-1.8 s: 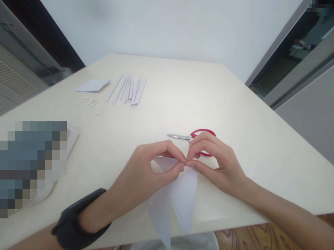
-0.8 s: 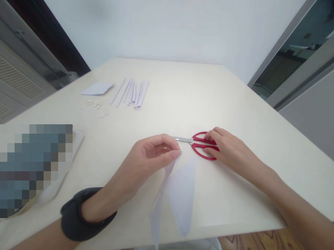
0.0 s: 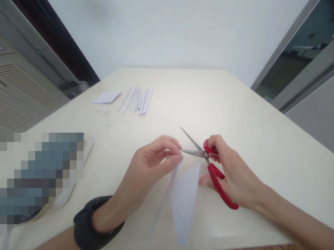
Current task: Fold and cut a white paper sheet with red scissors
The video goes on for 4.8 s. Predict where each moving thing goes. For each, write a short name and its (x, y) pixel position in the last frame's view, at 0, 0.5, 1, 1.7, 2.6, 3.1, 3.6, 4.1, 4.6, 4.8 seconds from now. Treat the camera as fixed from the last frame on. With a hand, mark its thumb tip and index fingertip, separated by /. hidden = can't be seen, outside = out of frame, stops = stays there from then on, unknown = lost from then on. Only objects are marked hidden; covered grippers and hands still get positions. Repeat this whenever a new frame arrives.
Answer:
red-handled scissors: (206, 155) (197, 162) (199, 162) (210, 144) (214, 141) (214, 141) (214, 141) (212, 143) (203, 155) (203, 156)
white paper sheet with diagonal slits: (177, 194) (177, 196) (179, 196) (185, 182) (187, 166) (186, 179) (189, 182) (187, 184) (187, 190) (187, 190)
left hand: (182, 156)/(181, 159) (187, 161)/(185, 162) (185, 159)/(185, 161) (184, 154)/(179, 154) (178, 151)/(178, 142) (183, 161)/(183, 164) (185, 162)/(184, 166) (187, 162)/(184, 164) (188, 168)/(191, 166) (191, 167)/(192, 167)
right hand: (200, 174)/(208, 157) (193, 176)/(204, 163) (197, 174)/(208, 169) (199, 161)/(201, 154) (204, 160)/(208, 153) (204, 161)/(206, 151) (202, 159)/(205, 151) (203, 159)/(207, 151) (195, 167)/(204, 158) (194, 170)/(204, 159)

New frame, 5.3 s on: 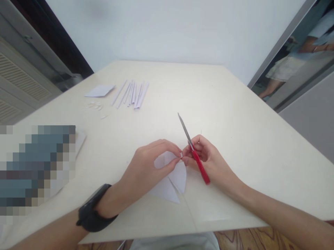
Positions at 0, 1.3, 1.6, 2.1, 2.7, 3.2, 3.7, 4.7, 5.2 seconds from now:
red-handled scissors: (192, 147) (204, 162) (204, 160) (195, 144) (195, 157) (202, 161) (208, 164) (209, 165) (200, 155)
white paper sheet with diagonal slits: (169, 177) (159, 186) (159, 185) (156, 186) (157, 185) (181, 196) (179, 193) (177, 193) (176, 189)
left hand: (175, 157)/(180, 158) (183, 166)/(184, 167) (182, 166)/(183, 167) (179, 163)/(178, 161) (178, 162)/(180, 159) (183, 166)/(184, 161) (182, 168)/(180, 170) (183, 169)/(181, 174) (179, 162)/(180, 167)
right hand: (181, 161)/(193, 153) (183, 178)/(198, 160) (183, 175)/(197, 157) (182, 165)/(194, 155) (186, 170)/(193, 156) (197, 170)/(197, 154) (187, 178)/(202, 160) (185, 176)/(200, 160) (182, 170)/(195, 153)

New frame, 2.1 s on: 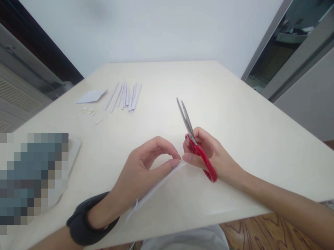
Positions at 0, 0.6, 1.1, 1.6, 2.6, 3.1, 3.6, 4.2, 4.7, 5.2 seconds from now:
red-handled scissors: (193, 140) (194, 152) (201, 155) (207, 158) (207, 158) (198, 149) (198, 148) (198, 148) (197, 151) (197, 151)
white paper sheet with diagonal slits: (157, 185) (158, 185) (183, 192) (181, 189) (178, 190) (177, 186) stops
left hand: (178, 160)/(177, 158) (177, 159)/(179, 156) (183, 162)/(183, 158) (182, 164)/(180, 167) (183, 166)/(181, 171) (178, 159)/(180, 164) (177, 160)/(181, 161) (176, 160)/(179, 162) (174, 161)/(177, 163) (176, 162)/(180, 162)
right hand: (182, 162)/(192, 150) (186, 166)/(192, 151) (197, 166)/(195, 149) (187, 174)/(200, 154) (185, 172)/(199, 154) (182, 166)/(193, 149) (181, 169)/(189, 148) (182, 168)/(188, 146) (181, 169)/(191, 149) (182, 169)/(193, 150)

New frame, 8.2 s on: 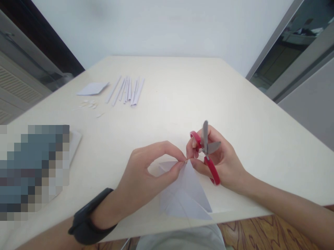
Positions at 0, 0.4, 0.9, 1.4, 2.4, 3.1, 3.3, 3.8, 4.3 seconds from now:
red-handled scissors: (206, 152) (207, 152) (199, 159) (197, 160) (198, 151) (187, 147) stops
white paper sheet with diagonal slits: (183, 193) (190, 190) (192, 192) (181, 189) (178, 196) (177, 190) (181, 188) (178, 189) (172, 185)
left hand: (177, 162)/(185, 162) (179, 162)/(184, 164) (187, 158)/(188, 162) (184, 157)/(185, 162) (180, 154)/(182, 157) (175, 150)/(179, 152) (175, 148)/(179, 150) (174, 147)/(175, 150) (174, 147)/(173, 149)
right hand: (186, 169)/(197, 149) (187, 165)/(198, 148) (198, 167)/(201, 150) (198, 166)/(198, 153) (195, 163)/(196, 148) (182, 166)/(192, 153) (185, 164)/(191, 151) (185, 165)/(191, 146) (185, 162)/(193, 147)

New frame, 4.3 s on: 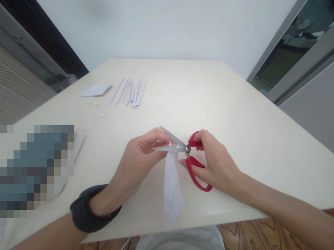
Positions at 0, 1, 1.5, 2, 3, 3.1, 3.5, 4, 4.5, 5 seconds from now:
red-handled scissors: (187, 148) (187, 148) (187, 149) (188, 147) (205, 128) (205, 127) (205, 129) (197, 134) (195, 139) (197, 138)
white paper sheet with diagonal slits: (172, 185) (166, 179) (166, 181) (166, 182) (167, 152) (168, 152) (169, 154) (178, 168) (179, 175) (175, 178)
left hand: (174, 147)/(174, 150) (169, 150)/(172, 148) (172, 148)/(172, 150) (173, 146)/(176, 149) (160, 131)/(159, 128) (161, 132)/(159, 128) (161, 132)/(161, 129) (180, 154)/(183, 153) (185, 157)/(187, 158) (180, 153)/(183, 152)
right hand: (186, 162)/(193, 148) (191, 162)/(194, 148) (188, 160)/(194, 148) (186, 159)/(197, 149) (195, 141)/(197, 138) (195, 142)/(197, 138) (196, 143)/(200, 137) (192, 153)/(197, 144) (188, 156)/(195, 148) (187, 154)/(196, 144)

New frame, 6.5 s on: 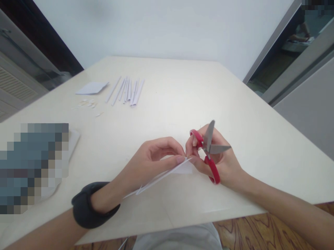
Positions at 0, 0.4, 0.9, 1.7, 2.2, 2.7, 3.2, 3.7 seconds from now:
red-handled scissors: (207, 151) (208, 155) (207, 153) (210, 157) (201, 152) (199, 147) (191, 145) (191, 146)
white paper sheet with diagonal slits: (164, 174) (164, 175) (166, 175) (165, 178) (160, 192) stops
left hand: (186, 157)/(187, 156) (187, 159)/(190, 158) (189, 162)/(191, 158) (186, 168)/(188, 166) (189, 178)/(186, 181) (188, 174)/(186, 176) stops
right hand: (188, 162)/(196, 146) (192, 168)/(202, 151) (186, 172)/(203, 152) (191, 175)/(207, 155) (188, 186)/(197, 151) (187, 181)/(198, 148) (186, 180)/(193, 149) (185, 177)/(191, 150)

